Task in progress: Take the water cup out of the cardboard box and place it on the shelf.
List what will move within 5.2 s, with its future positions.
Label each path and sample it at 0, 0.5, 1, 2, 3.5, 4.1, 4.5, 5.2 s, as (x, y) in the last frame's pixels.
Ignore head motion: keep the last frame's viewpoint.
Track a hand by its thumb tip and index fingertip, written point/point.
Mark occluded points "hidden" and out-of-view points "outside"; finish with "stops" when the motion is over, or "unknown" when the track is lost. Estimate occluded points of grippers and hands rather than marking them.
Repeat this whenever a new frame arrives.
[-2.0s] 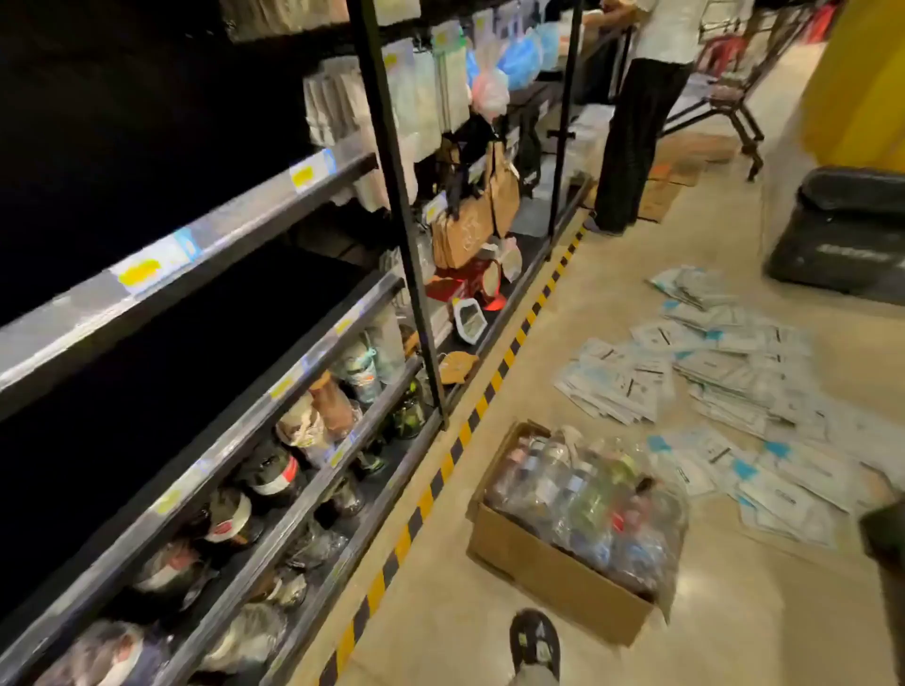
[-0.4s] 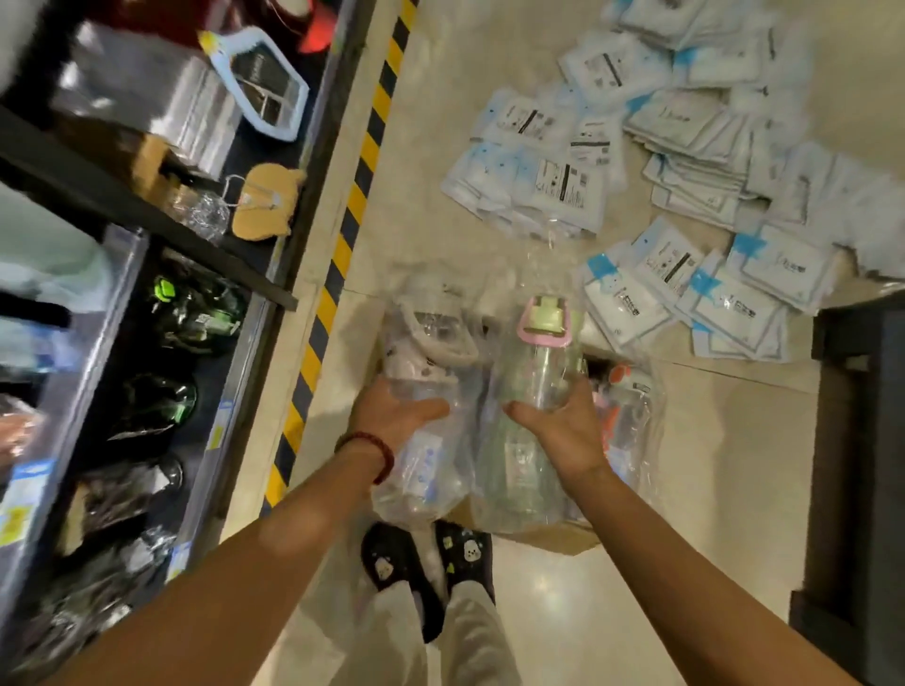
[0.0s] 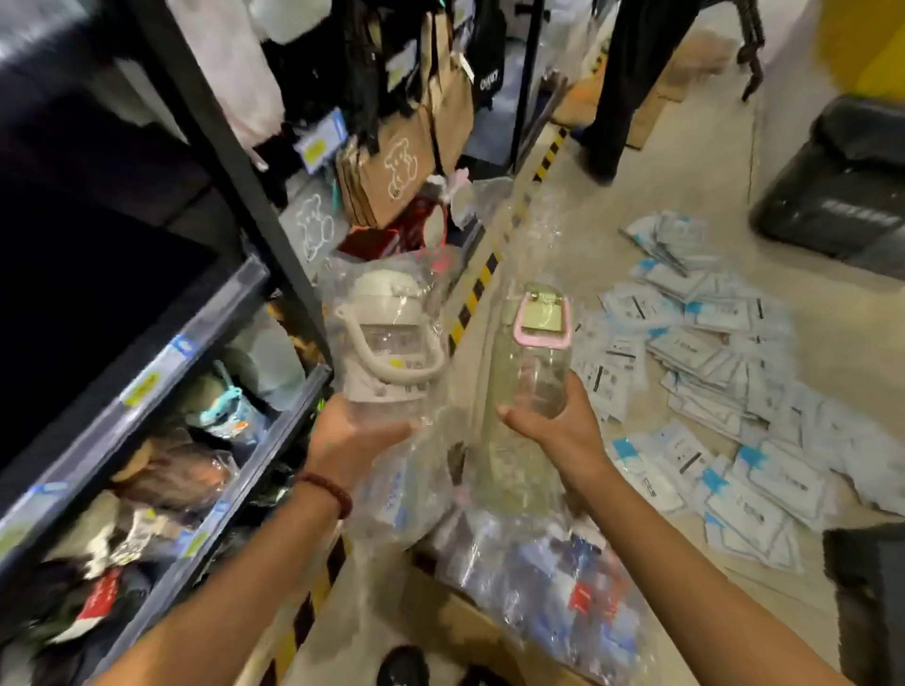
clear bottle with cream lid and handle: (394, 396) outside hidden hidden hidden hidden hidden hidden
green bottle with pink handle: (523, 403) (100, 477) hidden hidden hidden hidden hidden hidden
left hand: (424, 427)/(406, 398) outside unknown
right hand: (493, 409)/(530, 367) (44, 532)/(113, 338) unknown

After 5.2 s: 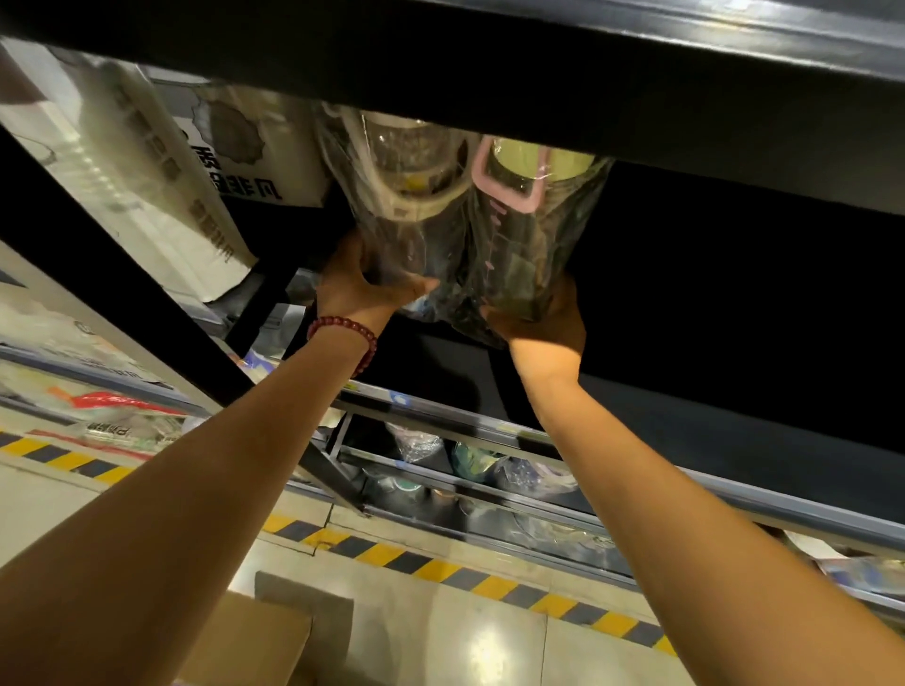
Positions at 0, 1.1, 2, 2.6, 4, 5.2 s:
clear bottle with cream lid and handle: (407, 205) (413, 233) stops
green bottle with pink handle: (526, 226) (502, 261) stops
left hand: (440, 278)/(391, 242) (602, 474)/(565, 380) unknown
right hand: (477, 302)/(532, 267) (849, 608)/(887, 558) unknown

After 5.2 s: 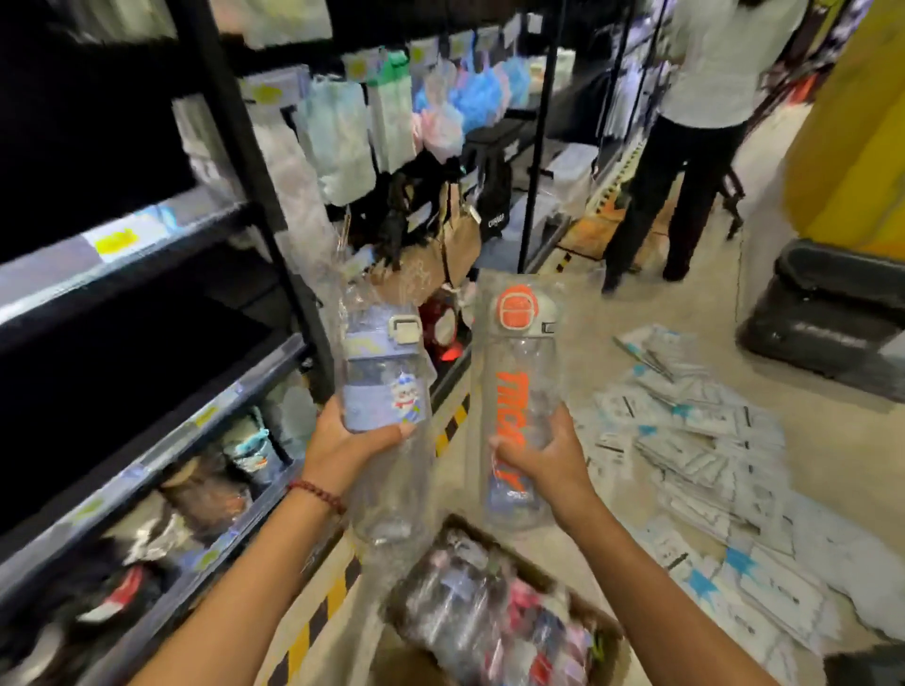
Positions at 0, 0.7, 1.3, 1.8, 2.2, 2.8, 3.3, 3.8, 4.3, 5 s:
clear bottle with blue cartoon sleeve: (385, 417) outside outside outside outside outside outside outside outside outside
clear bottle with orange lettering: (519, 403) outside outside outside outside outside outside outside outside outside
left hand: (411, 435)/(389, 390) outside outside outside outside outside outside outside outside outside
right hand: (490, 438)/(521, 394) outside outside outside outside outside outside outside outside outside

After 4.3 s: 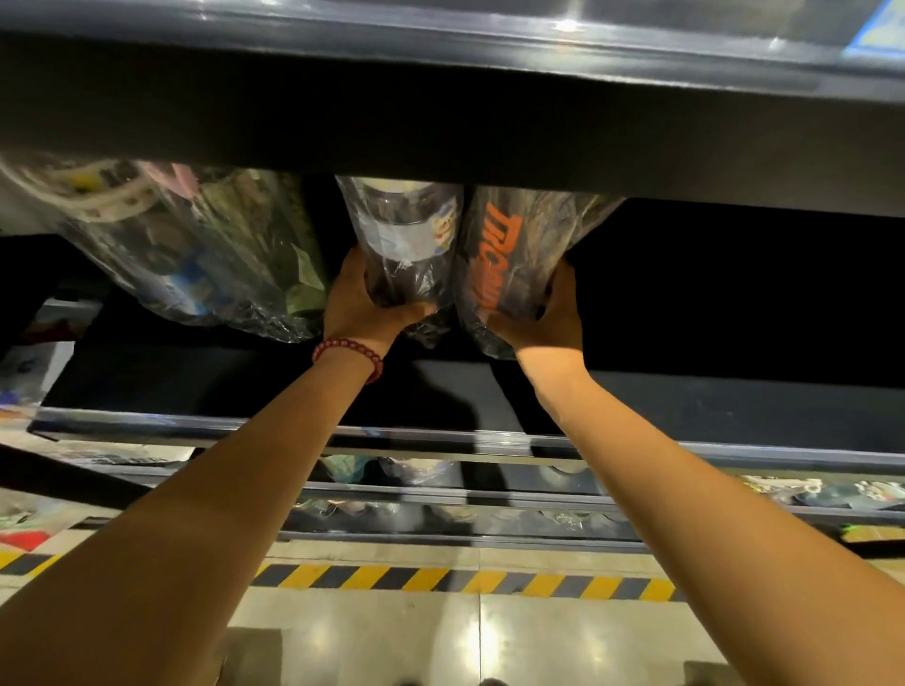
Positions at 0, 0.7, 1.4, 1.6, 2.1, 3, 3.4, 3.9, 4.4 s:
clear bottle with blue cartoon sleeve: (406, 252) (413, 272) stops
clear bottle with orange lettering: (512, 262) (513, 287) stops
left hand: (429, 303)/(378, 246) outside/(594, 496) unknown
right hand: (479, 311)/(537, 260) outside/(854, 618) unknown

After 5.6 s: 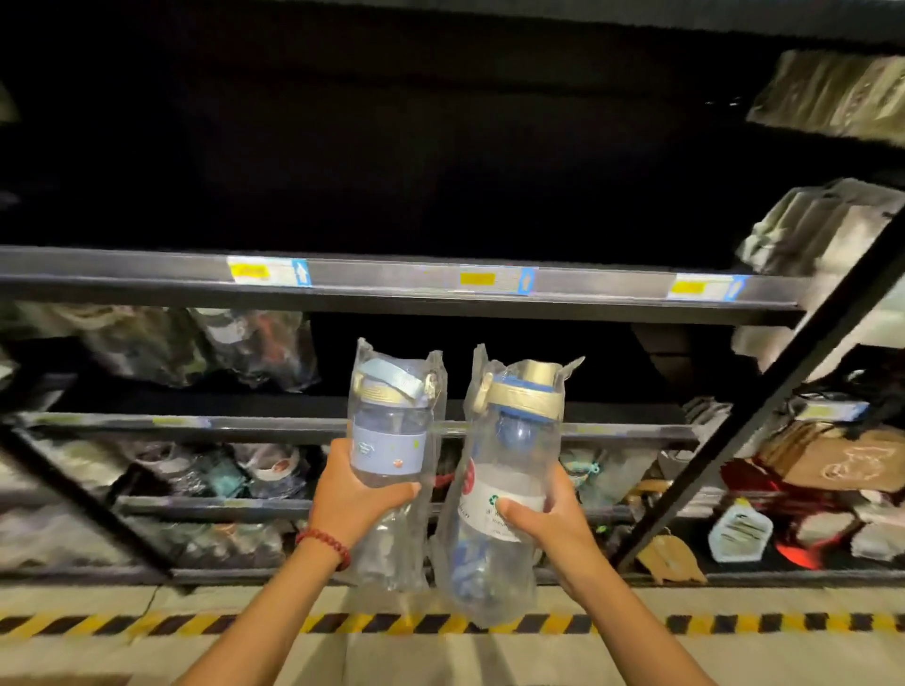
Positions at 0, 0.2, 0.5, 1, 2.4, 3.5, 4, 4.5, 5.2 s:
clear bottle with light blue sleeve and strap: (390, 467) (340, 463) (327, 423) (348, 369) (351, 361) (357, 342) stops
clear bottle with navy and cream lid: (502, 488) (443, 476) (409, 439) (419, 378) (413, 362) (414, 346) (408, 353) stops
left hand: (424, 488)/(376, 444) (366, 480)/(326, 447) (350, 433)/(327, 415) (367, 366)/(352, 369) (364, 405)/(338, 378) (365, 372)/(343, 347) (381, 491)/(382, 463) outside/(618, 663) outside
right hand: (496, 507)/(516, 449) (435, 493)/(457, 447) (401, 444)/(424, 416) (423, 362)/(439, 364) (395, 405)/(421, 372) (406, 377)/(433, 354) (466, 517)/(481, 503) outside outside

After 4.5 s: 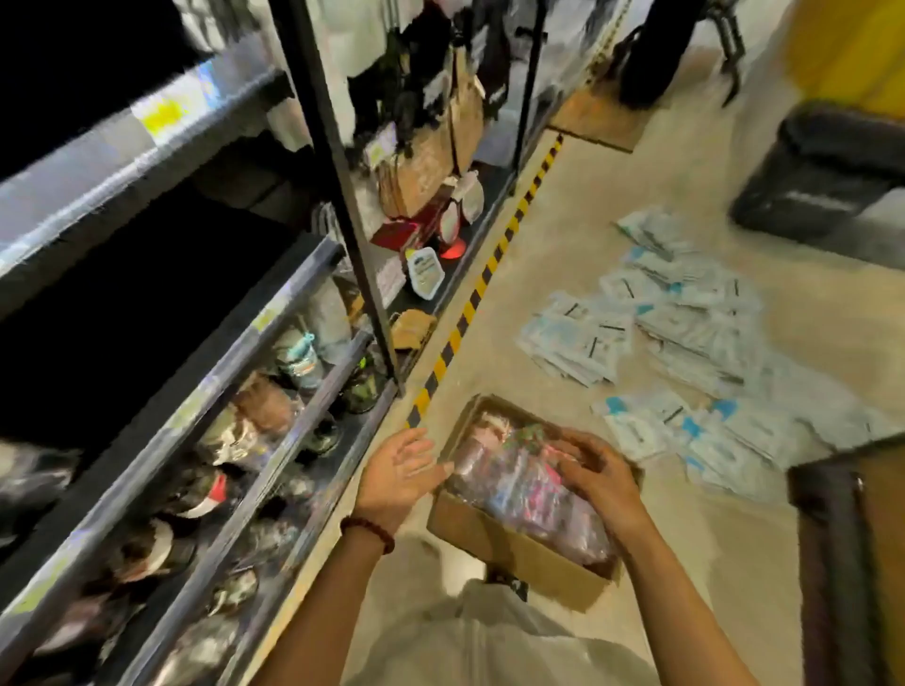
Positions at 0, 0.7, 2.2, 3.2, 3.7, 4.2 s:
clear bottle with pale green lid and ring: (512, 474) (512, 474) (517, 470) (456, 346) (354, 379) (201, 518)
pink bottle with HI sleeve: (580, 516) (580, 516) (586, 514) (568, 354) (466, 319) (325, 386)
left hand: (445, 460)/(424, 436) (556, 466)/(542, 440) (537, 474)/(510, 452) (479, 349)/(465, 323) (393, 352)/(331, 339) (245, 477)/(191, 478)
right hand: (552, 466)/(554, 436) (632, 497)/(641, 480) (563, 503)/(601, 501) (550, 358)/(582, 325) (455, 342)/(464, 279) (318, 426)/(305, 352)

